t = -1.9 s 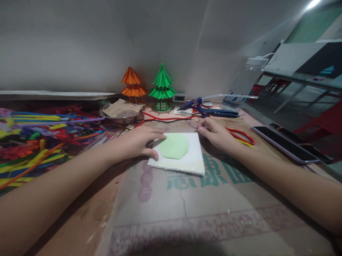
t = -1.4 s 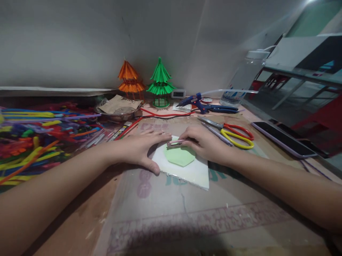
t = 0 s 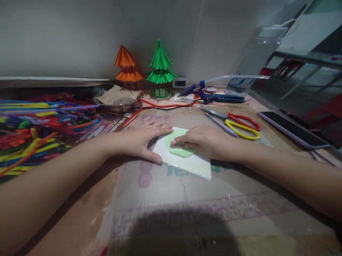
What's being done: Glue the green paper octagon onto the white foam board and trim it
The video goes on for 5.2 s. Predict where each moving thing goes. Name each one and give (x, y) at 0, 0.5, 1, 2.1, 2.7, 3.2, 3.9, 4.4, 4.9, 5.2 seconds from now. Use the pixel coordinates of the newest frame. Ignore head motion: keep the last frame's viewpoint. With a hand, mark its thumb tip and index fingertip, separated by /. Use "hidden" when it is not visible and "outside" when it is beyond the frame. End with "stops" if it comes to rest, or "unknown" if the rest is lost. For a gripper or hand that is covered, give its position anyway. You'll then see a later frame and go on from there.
white foam board: (182, 152) (182, 152) (182, 152) (182, 145) (182, 146) (182, 146) (183, 146) (183, 149) stops
pink thread snips: (180, 145) (180, 152) (184, 134) (190, 123) (184, 135) (185, 148) (186, 149) (185, 128) (182, 139) (181, 146)
left hand: (163, 165)/(173, 130) (163, 165)/(173, 130) (162, 165)/(173, 130) (159, 145)/(168, 125) (174, 158)/(175, 131) (174, 158)/(175, 131) (173, 157)/(176, 131) (173, 162)/(175, 127) (176, 166)/(177, 126) (176, 166)/(176, 127)
right hand: (183, 146)/(174, 143) (186, 154)/(174, 151) (187, 137)/(178, 135) (195, 121)/(187, 120) (185, 134)/(182, 133) (186, 147)/(183, 149) (188, 147)/(188, 149) (187, 129)/(184, 128) (183, 140)/(181, 139) (181, 148)/(179, 147)

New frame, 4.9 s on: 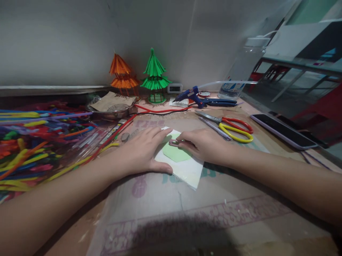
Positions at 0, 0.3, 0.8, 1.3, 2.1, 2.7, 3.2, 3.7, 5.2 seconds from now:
white foam board: (179, 156) (179, 156) (182, 153) (188, 162) (188, 161) (179, 153) (177, 147) (178, 148) (173, 149)
green paper octagon: (177, 150) (177, 148) (179, 145) (182, 156) (180, 157) (172, 149) (170, 145) (170, 145) (168, 143)
pink thread snips: (178, 144) (176, 151) (191, 125) (190, 125) (193, 119) (194, 123) (194, 122) (193, 126) (193, 126)
blue hot glue gun: (190, 95) (190, 95) (190, 95) (190, 95) (190, 95) (190, 95) (190, 95) (191, 94) (213, 141)
left hand: (172, 172)/(171, 131) (172, 173)/(171, 132) (177, 168)/(168, 139) (189, 196)/(186, 163) (181, 186)/(180, 154) (173, 168)/(171, 147) (176, 165)/(169, 154) (177, 158)/(168, 154) (166, 155)/(168, 148)
right hand: (178, 145)/(176, 144) (176, 153)/(174, 152) (188, 120)/(191, 125) (185, 120)/(188, 126) (190, 118)/(192, 122) (187, 129)/(184, 128) (189, 124)/(188, 125) (199, 108)/(199, 104) (205, 159)/(209, 157)

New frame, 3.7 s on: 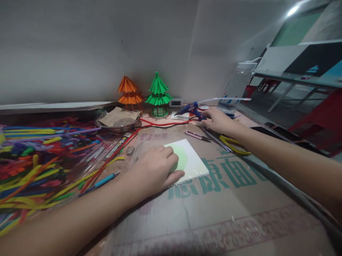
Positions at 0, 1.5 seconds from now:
blue hot glue gun: (191, 109) (216, 156)
left hand: (181, 172)/(172, 167) (170, 169)/(172, 161)
right hand: (200, 122)/(199, 117) (210, 173)/(213, 170)

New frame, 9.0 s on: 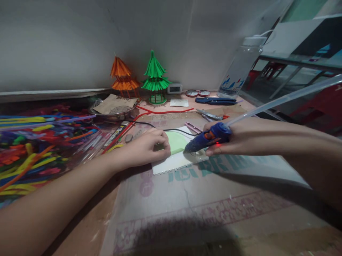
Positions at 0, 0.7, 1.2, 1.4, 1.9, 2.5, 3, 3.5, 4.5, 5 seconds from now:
pink thread snips: (194, 129) (194, 129) (194, 129) (194, 129) (194, 129) (194, 129) (194, 129) (194, 129) (177, 151) (178, 152)
blue hot glue gun: hidden hidden (195, 83) (190, 93) (191, 99) (190, 94) stops
left hand: (172, 153)/(166, 155) (171, 152)/(166, 154) (171, 152)/(166, 154) (172, 147)/(167, 153) (172, 156)/(168, 153) (173, 155)/(169, 153) (171, 152)/(169, 153) (171, 149)/(169, 151) (165, 143)/(170, 145) (165, 143)/(170, 146)

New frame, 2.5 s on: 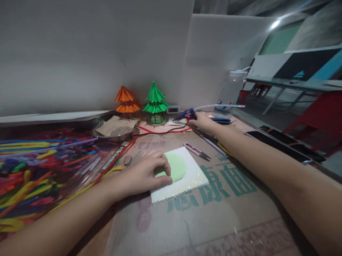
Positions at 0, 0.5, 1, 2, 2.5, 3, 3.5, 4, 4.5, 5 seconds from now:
pink thread snips: (197, 151) (197, 151) (197, 151) (176, 175) (177, 177) (177, 178) (179, 182) (182, 157) (180, 184) (198, 170)
left hand: (172, 179)/(168, 177) (170, 176)/(168, 177) (170, 172)/(168, 175) (164, 165)/(168, 167) (164, 165)/(169, 168) (165, 166)/(170, 169) (166, 167)/(172, 170) stops
right hand: (186, 122)/(188, 120) (190, 123)/(194, 120) (197, 144)/(197, 143) (179, 169)/(178, 174) (181, 172)/(180, 176) (182, 175)/(178, 178) (183, 176)/(180, 182) (186, 160)/(183, 161) (184, 178)/(181, 182) (200, 167)/(196, 166)

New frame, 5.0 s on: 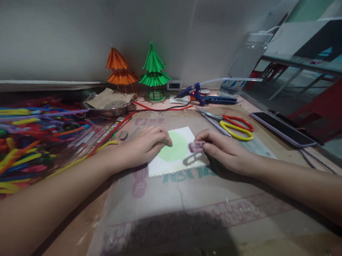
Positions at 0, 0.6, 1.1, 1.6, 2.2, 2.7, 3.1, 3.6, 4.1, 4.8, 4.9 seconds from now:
white foam board: (176, 151) (182, 149) (180, 150) (180, 150) (180, 150) (180, 150) (182, 152) (171, 146) (169, 146) (169, 152) (169, 152)
green paper octagon: (173, 147) (177, 142) (176, 144) (176, 144) (176, 144) (176, 144) (176, 149) (172, 140) (171, 142) stops
pink thread snips: (197, 146) (192, 151) (192, 139) (185, 137) (161, 121) (187, 156) (195, 122) (192, 128) stops
left hand: (163, 143)/(169, 148) (175, 159)/(183, 145) (174, 152)/(187, 138) (171, 146)/(180, 135) (159, 126)/(163, 124) (175, 159)/(183, 148) (178, 181)/(177, 140) (154, 148)/(160, 141) (189, 217)/(199, 211) (172, 162)/(167, 152) (171, 161)/(166, 153)
right hand: (200, 143)/(195, 143) (192, 143)/(189, 144) (190, 147)/(183, 153) (187, 148)/(191, 154) (235, 162)/(220, 161) (194, 158)/(184, 157) (200, 127)/(196, 134) (197, 136)/(193, 143) (197, 136)/(193, 144) (197, 138)/(194, 148) (197, 138)/(194, 148)

